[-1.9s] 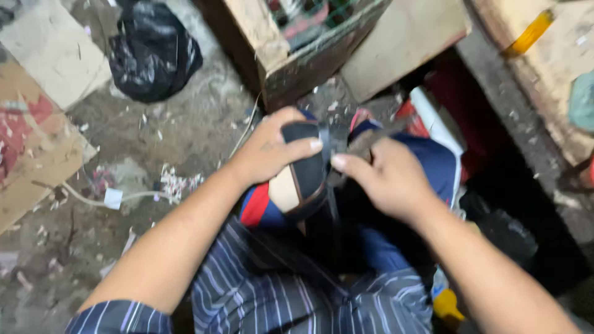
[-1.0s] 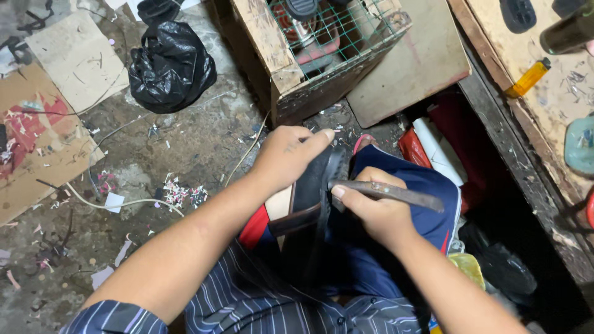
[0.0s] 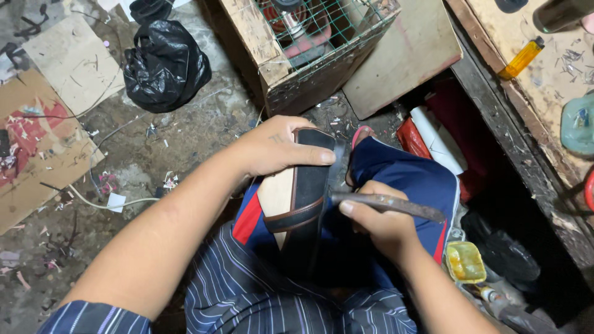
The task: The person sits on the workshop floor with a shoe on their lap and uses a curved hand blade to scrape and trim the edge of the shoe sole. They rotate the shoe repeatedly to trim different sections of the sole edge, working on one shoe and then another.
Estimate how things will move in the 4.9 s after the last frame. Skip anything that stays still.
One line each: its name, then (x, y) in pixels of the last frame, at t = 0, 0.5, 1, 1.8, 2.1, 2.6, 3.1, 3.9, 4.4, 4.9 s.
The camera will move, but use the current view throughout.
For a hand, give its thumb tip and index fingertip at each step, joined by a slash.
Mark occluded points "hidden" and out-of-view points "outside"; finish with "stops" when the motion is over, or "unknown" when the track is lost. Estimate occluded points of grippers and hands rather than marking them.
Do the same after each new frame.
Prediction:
black strap shoe on wooden last: (297, 204) (297, 206) (328, 238) (331, 246) (311, 224) (312, 248) (280, 234) (301, 155) (309, 158) (304, 156)
curved-head cobbler's hammer: (385, 203) (392, 210) (463, 276) (446, 273) (449, 287) (418, 272) (384, 298) (378, 227) (383, 217) (369, 191)
left hand: (330, 160)/(327, 153) (315, 184)/(320, 138) (340, 287)/(328, 205) (337, 285)/(340, 220) (328, 306)/(335, 257) (326, 320)/(322, 273) (262, 258)/(275, 212) (300, 196)/(279, 151) (304, 200)/(287, 155) (302, 208)/(289, 156)
right hand: (346, 207)/(358, 215) (344, 217)/(363, 219) (391, 267)/(412, 269) (388, 275)/(410, 276) (374, 294)/(408, 294) (366, 282)/(387, 283) (330, 302)/(351, 300) (333, 225)/(347, 235) (338, 214)/(351, 224) (343, 189)/(357, 201)

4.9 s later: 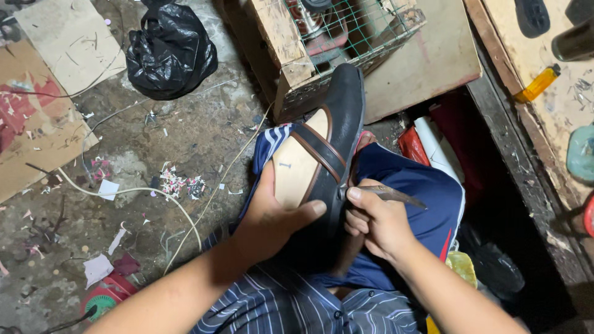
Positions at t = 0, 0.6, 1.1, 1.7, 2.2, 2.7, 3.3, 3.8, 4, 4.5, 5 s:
black strap shoe on wooden last: (320, 156) (307, 171) (315, 147) (343, 227) (343, 226) (341, 228) (307, 212) (309, 210) (310, 212) (316, 215) (317, 212)
curved-head cobbler's hammer: (379, 195) (417, 222) (411, 221) (430, 260) (421, 252) (406, 212) (380, 211) (380, 201) (389, 192) (394, 183) (393, 180)
left hand: (317, 209)/(303, 153) (299, 176)/(309, 160) (323, 209)/(301, 160) (350, 146)/(355, 142) (349, 153)/(354, 143) (347, 153)/(357, 150) (305, 122)/(308, 131) (305, 124)/(302, 126) (307, 130)/(302, 127) (316, 133)/(317, 137) (317, 118)/(330, 142)
right hand: (353, 191)/(365, 203) (375, 216)/(380, 220) (369, 226)/(376, 214) (408, 264)/(405, 256) (386, 253)/(392, 252) (369, 223)/(374, 225) (353, 218)/(355, 223) (350, 201)/(356, 203) (351, 195)/(357, 196) (357, 190)/(366, 195) (364, 184)/(367, 192)

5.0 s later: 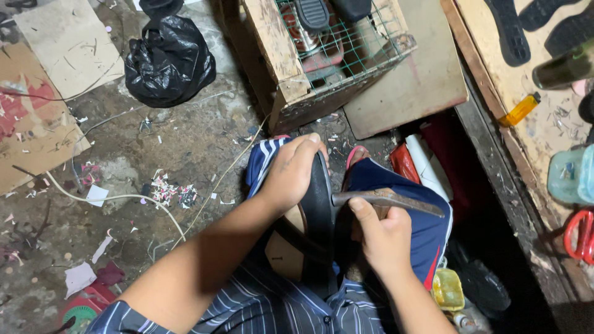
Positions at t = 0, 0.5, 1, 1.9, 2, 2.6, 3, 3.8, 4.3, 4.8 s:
black strap shoe on wooden last: (310, 227) (313, 226) (341, 229) (352, 259) (344, 258) (322, 276) (277, 241) (297, 185) (303, 181) (347, 223)
curved-head cobbler's hammer: (385, 198) (381, 148) (425, 211) (448, 280) (428, 272) (424, 312) outside (404, 271) (397, 252) (423, 271)
left hand: (313, 136)/(325, 159) (315, 142)/(326, 160) (368, 261)/(341, 183) (357, 292)/(380, 224) (351, 283)/(374, 227) (328, 307)/(325, 223) (262, 231)/(291, 233) (308, 201)/(307, 172) (317, 214)/(304, 176) (328, 160)/(333, 136)
right hand: (357, 202)/(360, 209) (344, 169)/(350, 169) (398, 221)/(399, 222) (403, 289)/(409, 287) (392, 286)/(394, 287) (350, 308)/(369, 307) outside/(296, 329) (331, 266)/(343, 269) (343, 252)/(358, 246) (396, 278)/(415, 253)

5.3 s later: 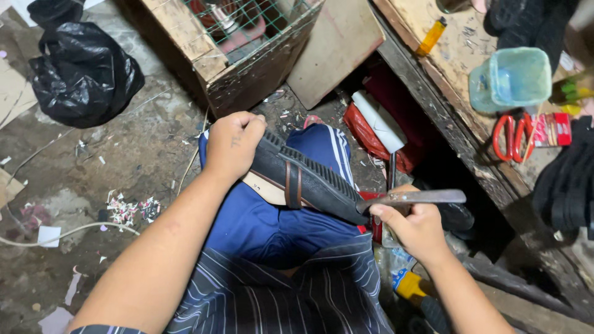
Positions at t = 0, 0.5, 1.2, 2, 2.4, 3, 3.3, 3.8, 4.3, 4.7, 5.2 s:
black strap shoe on wooden last: (302, 182) (296, 179) (303, 177) (300, 178) (289, 146) (303, 154) (306, 154) stops
curved-head cobbler's hammer: (408, 198) (383, 171) (364, 145) (337, 129) (333, 142) (493, 174) (331, 169) (501, 187) (496, 228) (399, 192) (386, 182)
left hand: (261, 120)/(261, 128) (262, 118)/(261, 124) (269, 118)/(271, 122) (266, 119)/(266, 123) (233, 126)/(240, 121) (265, 150)/(250, 138) (267, 150)/(253, 137) (267, 153)/(251, 138) (267, 150)/(253, 137) (270, 147)/(260, 132) (275, 182)/(263, 140)
right hand: (377, 211)/(383, 206) (345, 193)/(355, 188) (329, 174)/(339, 170) (305, 155)/(315, 152) (304, 171)/(308, 166) (397, 228)/(382, 219) (339, 217)/(351, 197) (357, 226)/(358, 200) (377, 238)/(361, 219) (355, 223)/(361, 215) (392, 244)/(390, 201)

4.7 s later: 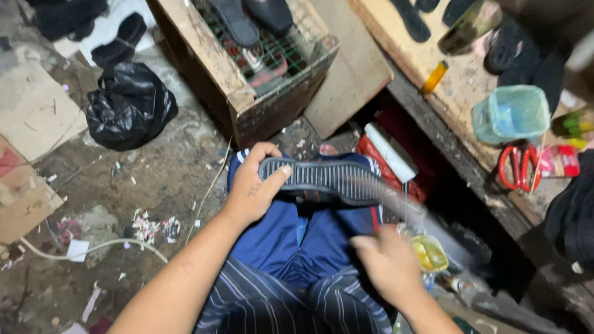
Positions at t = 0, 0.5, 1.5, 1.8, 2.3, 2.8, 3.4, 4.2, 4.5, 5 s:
curved-head cobbler's hammer: (408, 218) (396, 208) (368, 186) (466, 254) (375, 215) (387, 226) (561, 257) (578, 285) outside (377, 191)
left hand: (289, 171)/(280, 158) (292, 203)/(282, 165) (304, 176)/(307, 167) (302, 188)/(310, 168) (312, 182)/(321, 155) (326, 183)/(341, 157) (321, 193)/(339, 163) (321, 194)/(342, 160) (324, 193)/(342, 161) (322, 202)/(334, 172)
right hand: (366, 247)/(372, 240) (397, 259)/(395, 219) (361, 218)/(375, 214) (386, 236)/(384, 221) (372, 253)/(383, 247) (381, 255)/(391, 245) (470, 276)/(463, 261) (469, 259)/(445, 258) (499, 254)/(484, 237) (379, 235)/(384, 239)

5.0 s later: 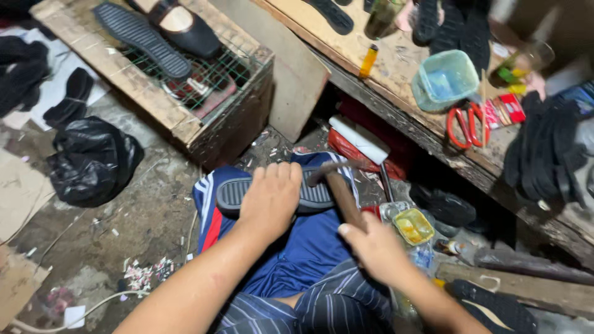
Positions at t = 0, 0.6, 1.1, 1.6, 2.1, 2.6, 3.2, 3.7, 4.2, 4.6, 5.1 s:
black strap shoe on wooden last: (281, 194) (284, 191) (284, 189) (282, 185) (283, 185) (285, 213) (242, 244) (247, 250) (249, 244) (242, 237) (252, 241)
curved-head cobbler's hammer: (338, 184) (529, 254) (520, 209) (309, 212) (342, 174) (378, 131) (335, 193) (329, 236) (310, 211) (305, 205) (308, 200)
left hand: (290, 208)/(292, 176) (290, 209)/(292, 175) (259, 218)/(254, 184) (264, 215)/(256, 180) (254, 220)/(239, 183) (263, 263)/(248, 225) (234, 176)/(243, 166) (226, 183)/(237, 184) (229, 177)/(243, 184) (212, 166)/(220, 164) (222, 157)/(235, 164)
right hand: (348, 225)/(356, 227) (432, 251)/(418, 249) (440, 249)/(414, 237) (326, 242)/(341, 236) (320, 237)/(327, 227) (349, 172)/(346, 163) (315, 221)/(308, 191) (303, 259)/(308, 241) (284, 228)/(291, 219) (282, 230)/(288, 213) (283, 218)/(293, 202)

